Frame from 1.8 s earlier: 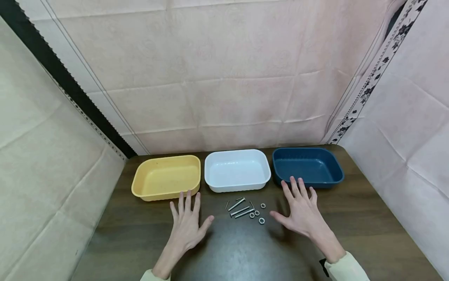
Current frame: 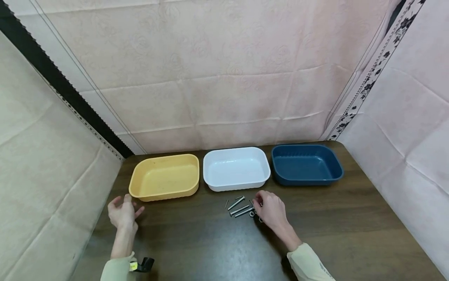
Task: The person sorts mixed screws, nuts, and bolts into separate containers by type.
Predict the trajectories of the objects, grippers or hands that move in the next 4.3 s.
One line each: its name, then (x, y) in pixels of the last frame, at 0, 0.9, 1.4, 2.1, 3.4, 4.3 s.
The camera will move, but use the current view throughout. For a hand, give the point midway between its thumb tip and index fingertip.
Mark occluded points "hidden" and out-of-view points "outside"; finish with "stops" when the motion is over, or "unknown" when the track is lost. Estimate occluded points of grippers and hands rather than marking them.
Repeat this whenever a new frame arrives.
small dark screw: (250, 203) hidden hidden hidden (181, 177) hidden
right hand: (253, 200) (251, 200) (251, 203) (234, 196) (180, 180) (179, 182)

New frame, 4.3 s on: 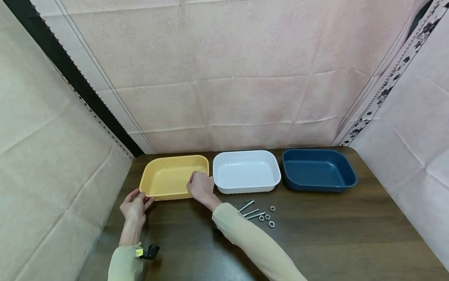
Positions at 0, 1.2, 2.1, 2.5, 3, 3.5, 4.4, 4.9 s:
small dark screw: (236, 205) hidden hidden hidden (220, 186) (208, 179) (195, 175) (194, 176)
right hand: (189, 183) (234, 201) (234, 207) (231, 204) (218, 188) (207, 181) (194, 177) (193, 178)

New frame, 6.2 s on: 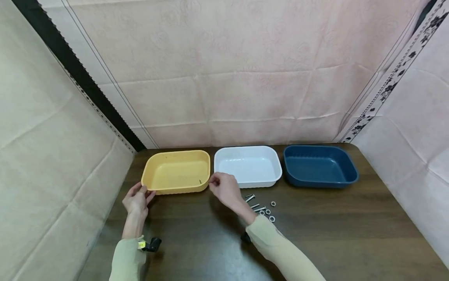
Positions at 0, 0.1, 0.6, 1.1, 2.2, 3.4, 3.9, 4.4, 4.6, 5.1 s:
small dark screw: hidden hidden hidden hidden (246, 199) (226, 185) (201, 176) (195, 174) stops
right hand: (208, 183) (218, 187) (245, 192) (246, 194) (246, 198) (225, 187) (201, 177) (194, 175) stops

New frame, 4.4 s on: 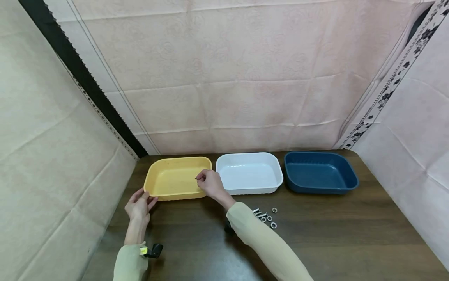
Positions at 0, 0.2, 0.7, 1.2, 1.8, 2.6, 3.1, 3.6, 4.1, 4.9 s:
left hand: (145, 189) (146, 189) (145, 189) (145, 189) (146, 189) (145, 189) (176, 195) (217, 189) (219, 186) (222, 185)
right hand: (196, 180) (195, 179) (194, 179) (194, 179) (195, 179) (258, 189) (275, 207) (279, 222) (275, 225) (272, 226)

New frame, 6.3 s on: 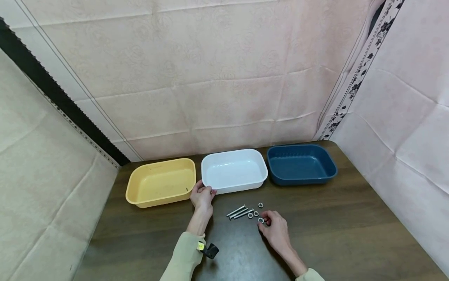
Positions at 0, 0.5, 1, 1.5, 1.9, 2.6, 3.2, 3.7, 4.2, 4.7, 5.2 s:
large silver hex nut: (261, 220) (262, 212) (251, 179) (240, 173) (240, 174) (245, 181) hidden hidden hidden hidden hidden
silver hex nut: (260, 205) (260, 205) (260, 205) (260, 205) (260, 205) (260, 205) (260, 205) (260, 205) (261, 204) (261, 204) (260, 185)
right hand: (258, 220) (259, 212) (247, 179) (238, 173) (238, 174) (254, 183) (261, 201) (259, 204) (258, 204) (258, 205) (256, 186)

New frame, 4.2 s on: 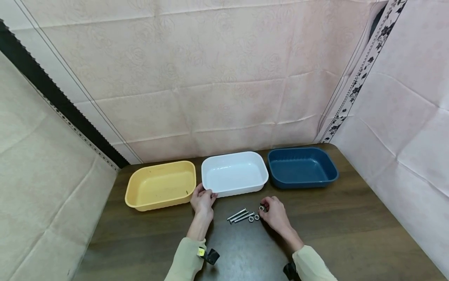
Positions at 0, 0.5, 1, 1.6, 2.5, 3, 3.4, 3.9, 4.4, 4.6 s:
silver hex nut: (262, 208) (262, 207) (261, 189) (250, 174) hidden hidden hidden hidden hidden hidden
right hand: (259, 208) (259, 209) (257, 189) (247, 174) (255, 177) (259, 204) (258, 215) (255, 218) stops

